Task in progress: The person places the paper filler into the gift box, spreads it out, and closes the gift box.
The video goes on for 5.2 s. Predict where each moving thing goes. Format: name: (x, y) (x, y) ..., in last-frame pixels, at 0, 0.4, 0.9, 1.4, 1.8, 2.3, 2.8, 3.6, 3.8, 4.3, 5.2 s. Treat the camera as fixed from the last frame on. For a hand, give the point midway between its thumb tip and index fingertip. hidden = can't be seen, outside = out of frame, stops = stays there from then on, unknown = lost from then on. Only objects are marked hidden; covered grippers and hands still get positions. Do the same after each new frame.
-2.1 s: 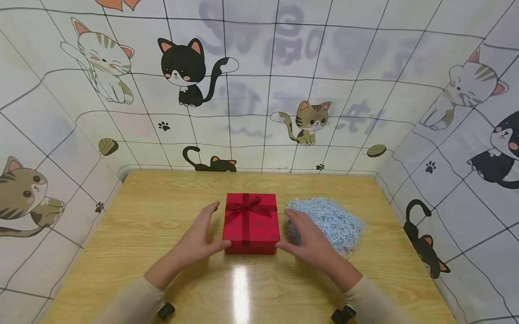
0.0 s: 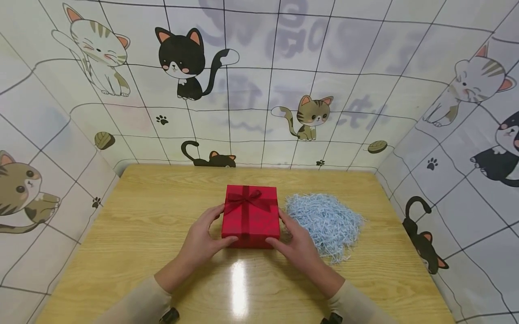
red gift box lid with ribbon bow: (251, 212) (252, 208) (252, 200) (250, 195) (248, 193) (249, 193) (246, 190) (250, 194) (250, 195) (248, 197) (244, 201)
left hand: (236, 222) (236, 218) (233, 210) (229, 208) (228, 205) (227, 199) (219, 192) (221, 193) (221, 193) (217, 191) (217, 189)
right hand: (274, 224) (276, 220) (275, 211) (274, 205) (277, 201) (279, 195) (277, 192) (281, 194) (282, 195) (284, 193) (269, 208)

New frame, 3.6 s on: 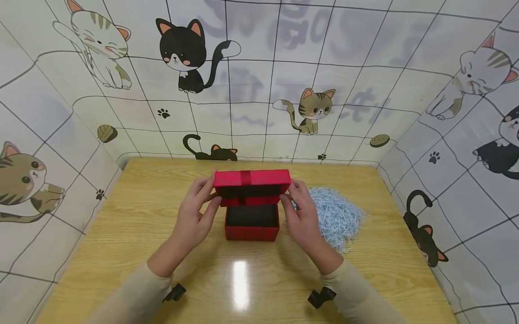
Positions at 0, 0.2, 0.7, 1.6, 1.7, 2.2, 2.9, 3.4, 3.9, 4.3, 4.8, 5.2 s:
red gift box lid with ribbon bow: (251, 187) (251, 188) (249, 190) (245, 195) (246, 195) (246, 192) (208, 193) (181, 200) (172, 207) (172, 214) (177, 218) (177, 219)
left hand: (223, 186) (222, 186) (218, 184) (218, 182) (218, 184) (227, 197) (188, 197) (157, 205) (149, 210) (153, 219) (158, 223) (158, 224)
right hand: (282, 187) (283, 188) (285, 186) (270, 201) (270, 202) (269, 198) (235, 199) (205, 204) (196, 212) (195, 219) (199, 224) (200, 225)

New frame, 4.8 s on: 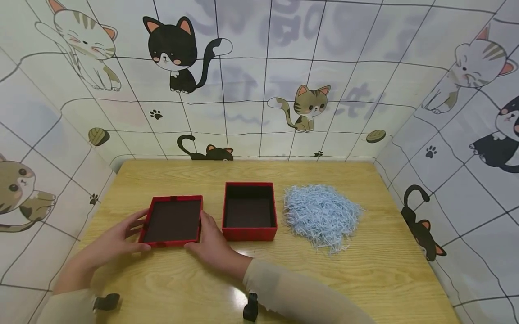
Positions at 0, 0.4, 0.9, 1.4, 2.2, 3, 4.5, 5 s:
left hand: (154, 227) (154, 227) (160, 213) (204, 212) (239, 206) stops
right hand: (195, 227) (196, 227) (191, 225) (227, 213) (284, 208) (294, 207) (320, 205) (319, 210)

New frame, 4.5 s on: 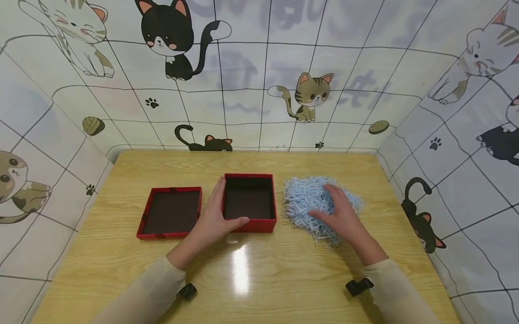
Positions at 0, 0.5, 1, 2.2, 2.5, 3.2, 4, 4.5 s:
light blue shredded paper filler: (320, 206) (319, 207) (320, 207) (315, 189) (314, 186) (270, 172) (244, 190) (241, 193)
right hand: (320, 198) (320, 203) (325, 202) (331, 186) (328, 182) (285, 166) (257, 186) (253, 190)

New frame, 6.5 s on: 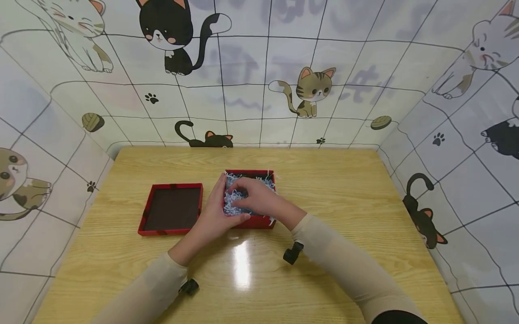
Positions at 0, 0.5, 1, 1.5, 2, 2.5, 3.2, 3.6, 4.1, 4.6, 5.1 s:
right hand: (233, 199) (251, 183) (276, 207) (274, 214) (268, 203) (242, 196) (247, 197) (273, 176) (275, 181) (277, 182) (273, 175)

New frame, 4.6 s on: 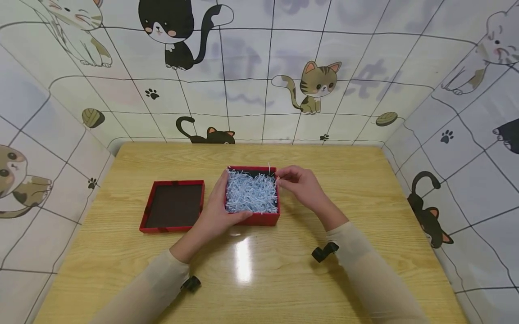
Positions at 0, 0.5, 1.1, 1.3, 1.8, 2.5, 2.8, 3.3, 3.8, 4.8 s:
right hand: (280, 179) (275, 173) (249, 188) (250, 190) (246, 178) (236, 187) (235, 187) (238, 204) (232, 202) (252, 204)

